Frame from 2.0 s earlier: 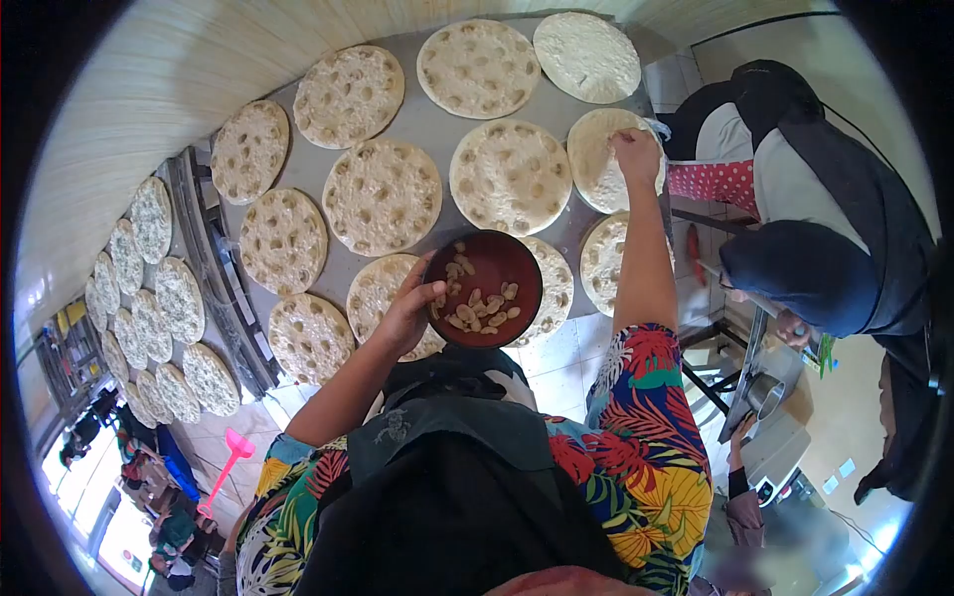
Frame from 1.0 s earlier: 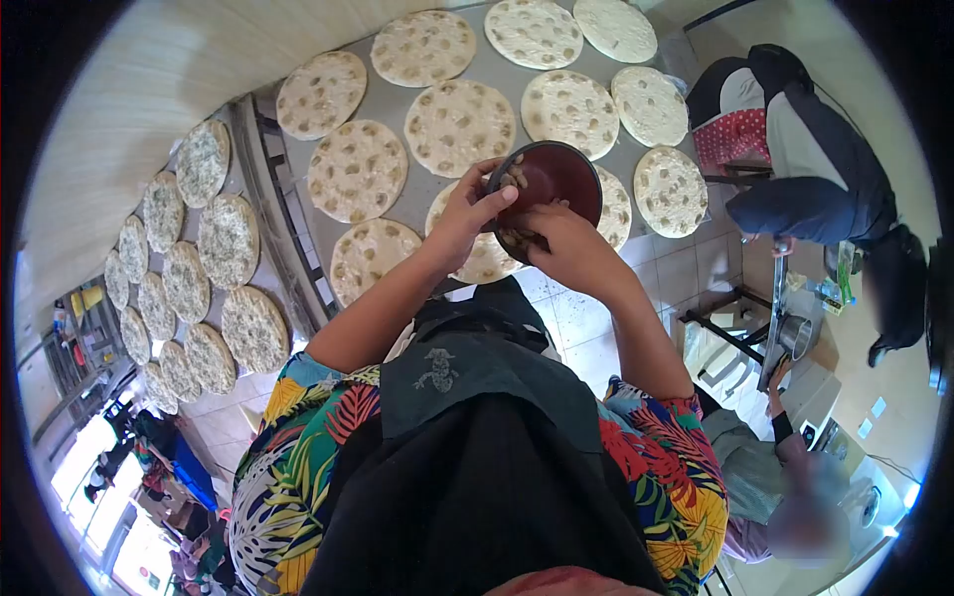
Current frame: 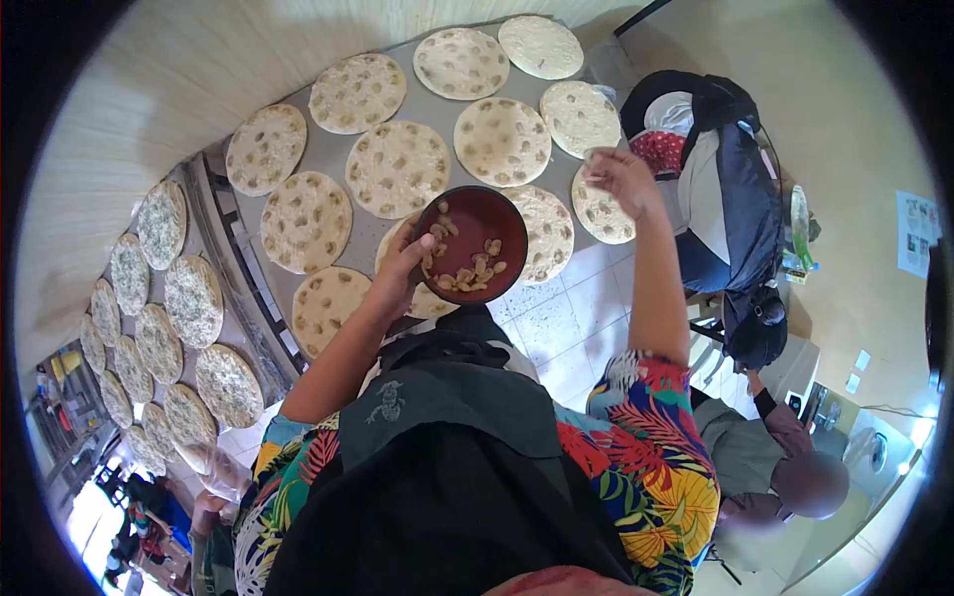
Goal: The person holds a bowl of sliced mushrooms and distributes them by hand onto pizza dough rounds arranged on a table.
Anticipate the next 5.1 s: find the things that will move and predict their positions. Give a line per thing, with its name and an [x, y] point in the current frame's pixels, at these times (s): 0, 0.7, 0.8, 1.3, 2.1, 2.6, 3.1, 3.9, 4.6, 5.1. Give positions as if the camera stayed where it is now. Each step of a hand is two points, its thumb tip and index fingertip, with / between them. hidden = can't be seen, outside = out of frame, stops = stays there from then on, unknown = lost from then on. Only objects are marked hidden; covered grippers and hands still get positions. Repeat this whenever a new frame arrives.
red and black bowl of sliced mushrooms: [471, 244] [524, 195] [525, 195] [530, 198] [531, 201] [529, 202] [536, 202] hidden hidden [531, 153]
left hand: [431, 235]/[436, 213] [492, 182]/[486, 173] [492, 182]/[485, 173] [500, 179]/[494, 178] [506, 182]/[492, 180] [503, 185]/[490, 186] [510, 186]/[498, 187] unknown
right hand: [594, 161]/[587, 155] [600, 145]/[597, 142] [601, 146]/[599, 142] [642, 148]/[640, 148] [611, 129]/[610, 129] [622, 116]/[618, 114] [627, 110]/[622, 108] [618, 100]/[616, 96] [596, 87]/[595, 85] [587, 92]/[578, 85]

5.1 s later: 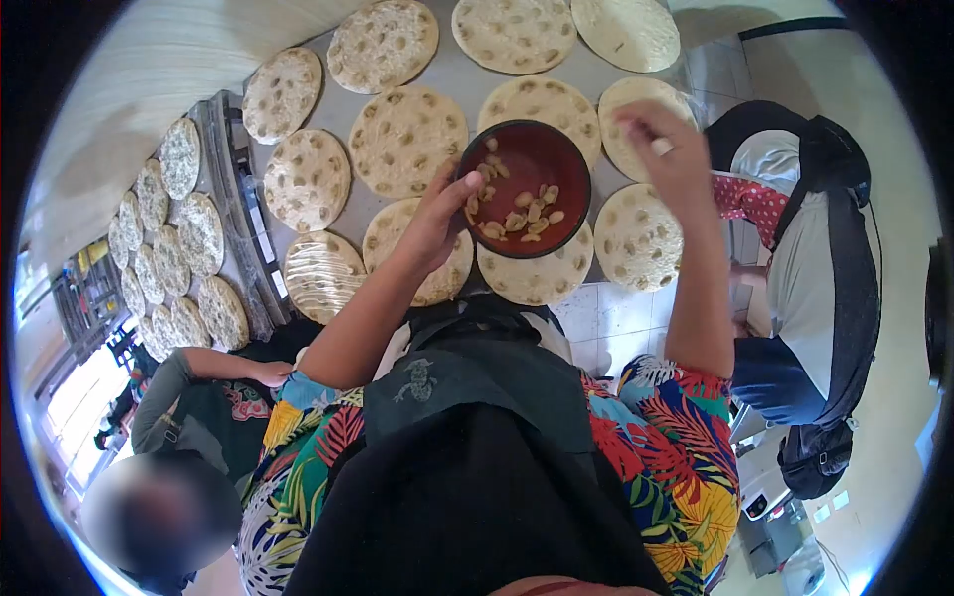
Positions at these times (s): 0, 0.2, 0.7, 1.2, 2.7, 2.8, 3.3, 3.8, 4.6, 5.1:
left hand: [477, 174]/[487, 156] [494, 175]/[492, 149] [494, 187]/[490, 158] [499, 182]/[496, 159] [487, 173]/[484, 155] [488, 174]/[485, 158] [499, 182]/[498, 162] [493, 186]/[493, 163] [485, 186]/[483, 163] [484, 186]/[486, 166]
right hand: [627, 127]/[618, 113] [551, 203]/[539, 191] [520, 248]/[508, 235] [527, 214]/[516, 211] [646, 76]/[642, 71] [644, 82]/[640, 76] [685, 93]/[681, 91] [709, 91]/[706, 84] [639, 96]/[636, 90] [643, 147]/[641, 141]

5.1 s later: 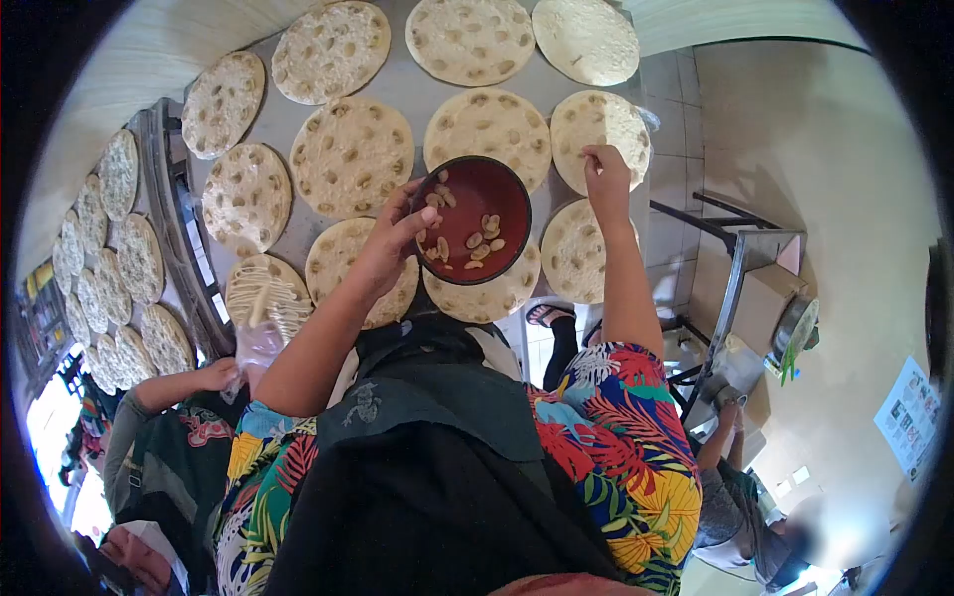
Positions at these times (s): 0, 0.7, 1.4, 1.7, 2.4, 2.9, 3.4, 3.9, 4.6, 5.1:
red and black bowl of sliced mushrooms: [471, 219] [471, 247] [525, 369] [575, 373] [676, 300] [694, 279] [710, 231] [691, 198] [677, 151] [656, 247]
handful of mushroom slices: hidden hidden hidden hidden hidden [697, 303] [726, 252] [716, 219] [684, 89] [606, 88]
left hand: [431, 208]/[431, 183] [431, 239]/[434, 210] [497, 372]/[499, 318] [567, 374]/[565, 318] [672, 295]/[659, 267] [697, 269]/[676, 257] [713, 228]/[687, 219] [682, 201]/[670, 194] [674, 181]/[648, 160] [670, 290]/[641, 265]
right hand: [590, 157]/[588, 152] [587, 185]/[580, 172] [556, 397]/[549, 386] [591, 388]/[589, 378] [669, 336]/[658, 322] [688, 311]/[681, 307] [723, 268]/[712, 256] [709, 225]/[700, 219] [673, 85]/[666, 92] [591, 98]/[592, 100]

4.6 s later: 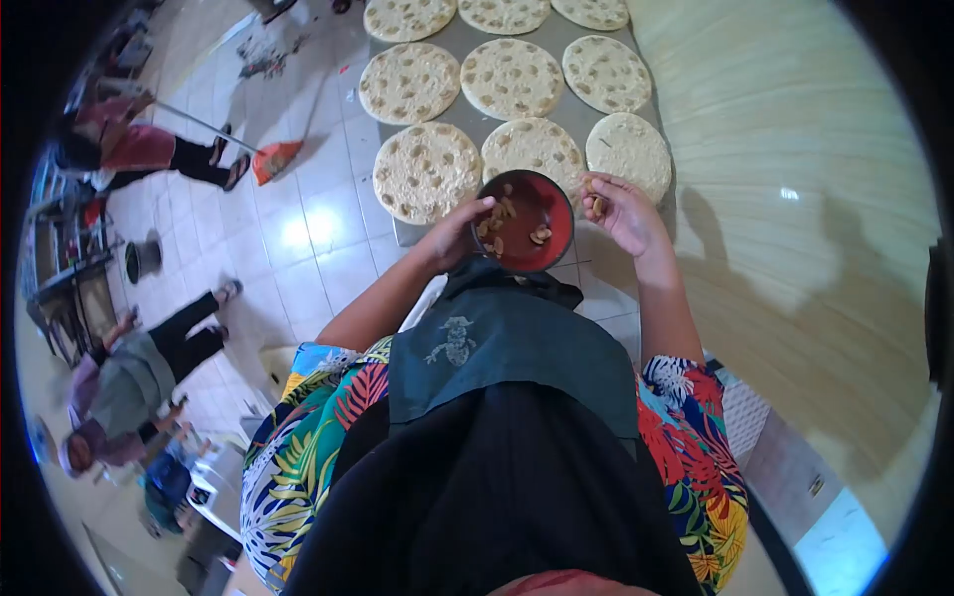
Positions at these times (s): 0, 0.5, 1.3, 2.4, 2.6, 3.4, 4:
red and black bowl of sliced mushrooms: [522, 221] [406, 210] [482, 196] [563, 216] [557, 221] [549, 225] [535, 244]
handful of mushroom slices: [596, 203] [570, 183] [634, 113] [651, 203] [653, 192] [641, 173] [604, 162]
left hand: [487, 198]/[503, 199] [358, 224]/[385, 208] [436, 207]/[452, 195] [525, 218]/[530, 203] [518, 225]/[523, 210] [511, 232]/[516, 214] [495, 260]/[500, 235]
right hand: [596, 182]/[584, 180] [556, 165]/[554, 169] [628, 115]/[632, 119] [646, 195]/[645, 193] [648, 194]/[652, 192] [642, 172]/[638, 163] [606, 168]/[601, 165]

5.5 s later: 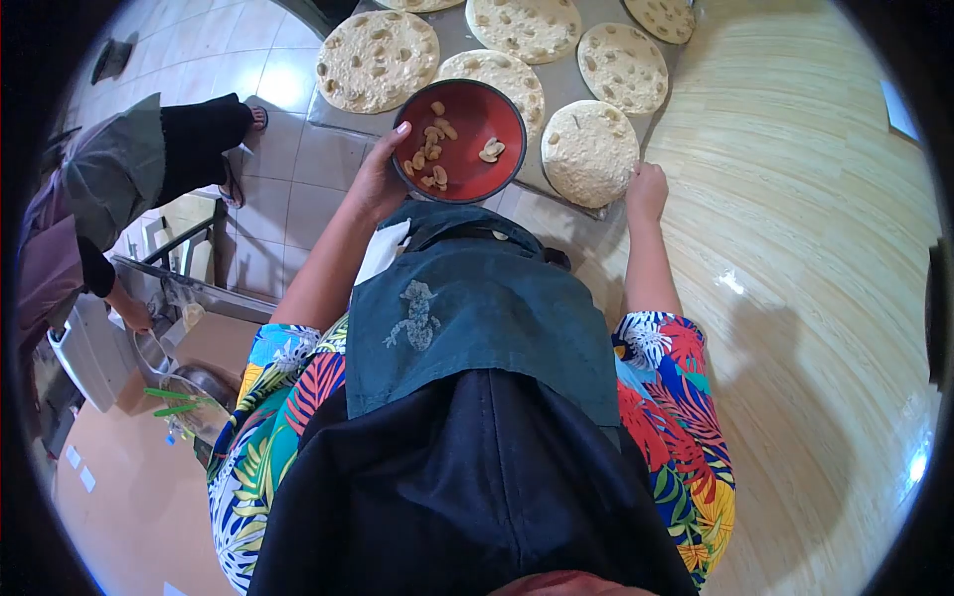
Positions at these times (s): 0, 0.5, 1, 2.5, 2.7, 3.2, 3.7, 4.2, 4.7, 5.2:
red and black bowl of sliced mushrooms: [461, 142] [487, 143] [518, 151] [481, 156] [482, 155] [485, 155] [484, 156] [489, 151] [504, 158] [528, 161]
left hand: [403, 122]/[430, 122] [447, 121]/[454, 112] [506, 142]/[487, 121] [445, 138]/[451, 130] [448, 137]/[453, 127] [449, 137]/[455, 126] [448, 138]/[455, 124] [453, 132]/[459, 121] [462, 133]/[471, 126] [493, 142]/[495, 124]
right hand: [638, 168]/[637, 170] [595, 133]/[594, 126] [517, 191]/[510, 184] [603, 155]/[602, 151] [607, 155]/[607, 148] [626, 146]/[623, 141] [611, 136]/[610, 131] [613, 174]/[608, 168] [604, 158]/[601, 150] [502, 207]/[492, 197]

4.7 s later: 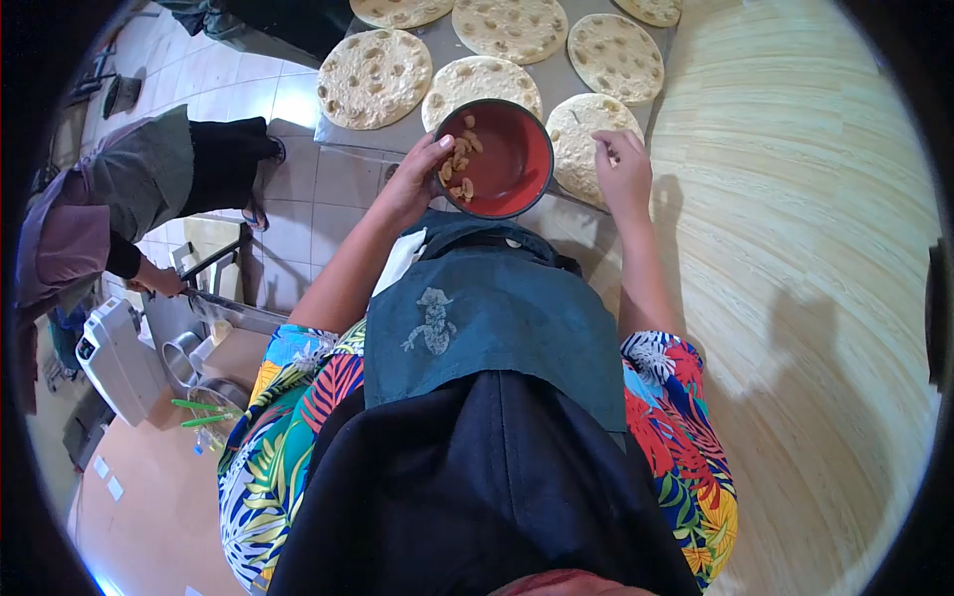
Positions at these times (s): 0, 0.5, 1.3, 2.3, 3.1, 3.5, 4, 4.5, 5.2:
red and black bowl of sliced mushrooms: [493, 158] [516, 157] [522, 158] [489, 147] stops
left hand: [447, 138]/[460, 131] [476, 143]/[481, 126] [498, 140]/[490, 130] [452, 132]/[456, 123] [444, 129]/[449, 121] [446, 129]/[451, 121] [447, 131]/[454, 122] [444, 130]/[450, 123] [448, 126]/[456, 117]
right hand: [596, 147]/[593, 139] [495, 205]/[485, 196] [533, 162]/[523, 160] [588, 143]/[589, 143] [599, 140]/[591, 136] [599, 151]/[591, 145] [588, 145]/[584, 141] [615, 131]/[609, 121] [660, 126]/[659, 119]

